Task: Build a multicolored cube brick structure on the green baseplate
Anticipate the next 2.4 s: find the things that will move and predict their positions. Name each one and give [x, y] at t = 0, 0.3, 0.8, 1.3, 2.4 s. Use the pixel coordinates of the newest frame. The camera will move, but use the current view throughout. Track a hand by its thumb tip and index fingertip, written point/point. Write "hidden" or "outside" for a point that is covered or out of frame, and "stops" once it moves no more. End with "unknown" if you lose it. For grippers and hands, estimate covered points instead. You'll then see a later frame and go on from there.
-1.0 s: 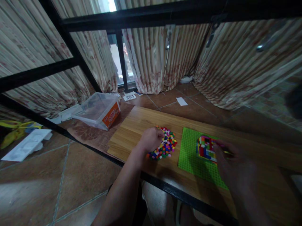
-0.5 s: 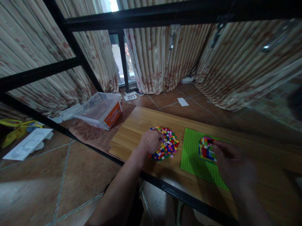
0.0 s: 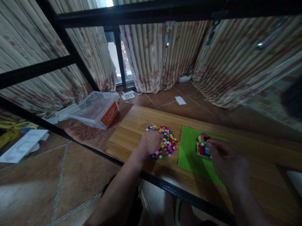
left hand: [159, 140]/[161, 144] [157, 141]/[161, 142] [158, 142]/[160, 142] [171, 144]/[169, 146] [195, 152]/[194, 152]
right hand: [210, 144]/[206, 143] [211, 143]/[207, 143] [211, 143]/[207, 143] [198, 147]/[191, 141] [216, 146]/[215, 145]

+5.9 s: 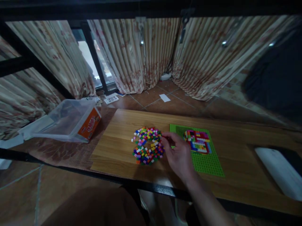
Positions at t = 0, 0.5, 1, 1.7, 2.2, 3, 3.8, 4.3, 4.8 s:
small blue brick: hidden hidden hidden hidden hidden hidden hidden [161, 139] [168, 139]
small red brick: hidden [216, 139] [208, 139] hidden hidden hidden hidden hidden hidden
right hand: [164, 138]/[161, 137] [218, 141]/[213, 137] [210, 142]/[206, 139] [211, 134]/[209, 135] [206, 135]/[203, 135] [173, 146]/[169, 144] [173, 145]/[168, 146] [168, 143]/[164, 140] [170, 141]/[169, 140]

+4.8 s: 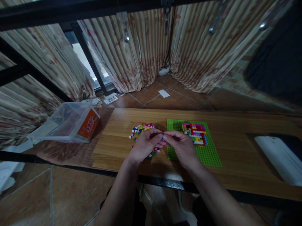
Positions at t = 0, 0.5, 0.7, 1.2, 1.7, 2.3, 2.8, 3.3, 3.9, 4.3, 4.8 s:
small blue brick: [162, 133] [163, 135] [162, 133] [159, 133] [138, 127] [139, 131] [150, 133] [203, 124] [205, 135] hidden hidden
left hand: [166, 135]/[164, 136] [166, 135]/[163, 135] [164, 134]/[163, 131] [161, 135]/[163, 133] [140, 128]/[140, 127] [139, 133]/[142, 131] [151, 134]/[153, 130] [167, 136]/[166, 134] [169, 135]/[167, 133] [168, 136]/[167, 133] [170, 137]/[169, 135]
right hand: [163, 136]/[163, 134] [166, 135]/[166, 135] [167, 134]/[165, 132] [158, 137]/[160, 141] [152, 137]/[151, 139] [146, 142]/[143, 138] [150, 138]/[147, 129] [202, 128]/[200, 121] [206, 136]/[205, 134] [205, 136]/[205, 136] [202, 134]/[203, 136]

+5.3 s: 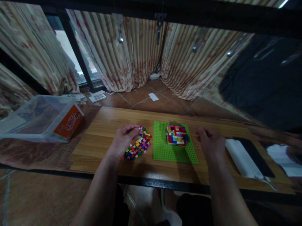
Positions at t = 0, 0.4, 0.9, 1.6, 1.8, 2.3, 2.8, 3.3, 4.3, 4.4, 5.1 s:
left hand: [143, 129]/[141, 128] [131, 124]/[130, 124] [127, 127]/[129, 127] [150, 138]/[149, 147] [152, 136]/[150, 143] [154, 135]/[151, 144] [151, 133]/[152, 138] [150, 132]/[151, 137] [151, 131]/[151, 138] [151, 131]/[151, 137] [153, 133]/[152, 139]
right hand: [199, 128]/[196, 132] [155, 143]/[152, 142] [151, 147]/[147, 145] [150, 142]/[147, 136] [151, 141]/[150, 136] [155, 139]/[153, 140] [160, 136]/[157, 133] [159, 138]/[159, 135] [183, 137]/[184, 134] stops

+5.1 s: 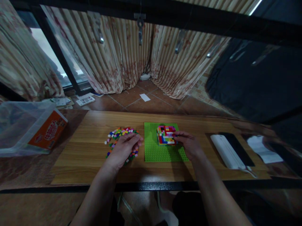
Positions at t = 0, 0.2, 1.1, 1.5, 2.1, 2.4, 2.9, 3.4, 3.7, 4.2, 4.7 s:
small yellow-orange brick: hidden hidden hidden hidden [180, 130] [175, 134] [173, 135] [173, 137] [173, 137] hidden hidden
left hand: [142, 136]/[142, 142] [144, 137]/[144, 143] [154, 144]/[151, 147] [153, 143]/[150, 148] [151, 139]/[149, 146] [151, 139]/[149, 146] [151, 140]/[148, 145] [149, 139]/[147, 145] [149, 140]/[146, 145] [146, 139]/[145, 143] [129, 131]/[130, 135]
right hand: [173, 137]/[174, 134] [174, 137]/[175, 134] [151, 146]/[148, 142] [150, 145]/[147, 144] [179, 132]/[178, 130] [175, 135]/[174, 134] [172, 137]/[172, 135] [172, 137]/[173, 135] [173, 137]/[174, 135] [179, 129]/[179, 131] [142, 154]/[139, 155]

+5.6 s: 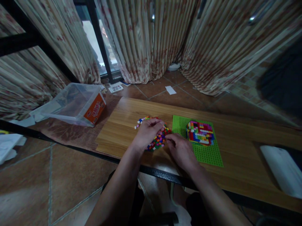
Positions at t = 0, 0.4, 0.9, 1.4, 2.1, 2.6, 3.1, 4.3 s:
left hand: [166, 123]/[165, 128] [169, 123]/[166, 128] [169, 124]/[168, 128] [169, 125]/[167, 129] [168, 124]/[167, 127] [164, 121]/[164, 123] [165, 121]/[165, 125] [175, 125]/[171, 129]
right hand: [169, 140]/[163, 140] [207, 131]/[204, 129] [210, 136]/[209, 135] [209, 135]/[211, 135] unknown

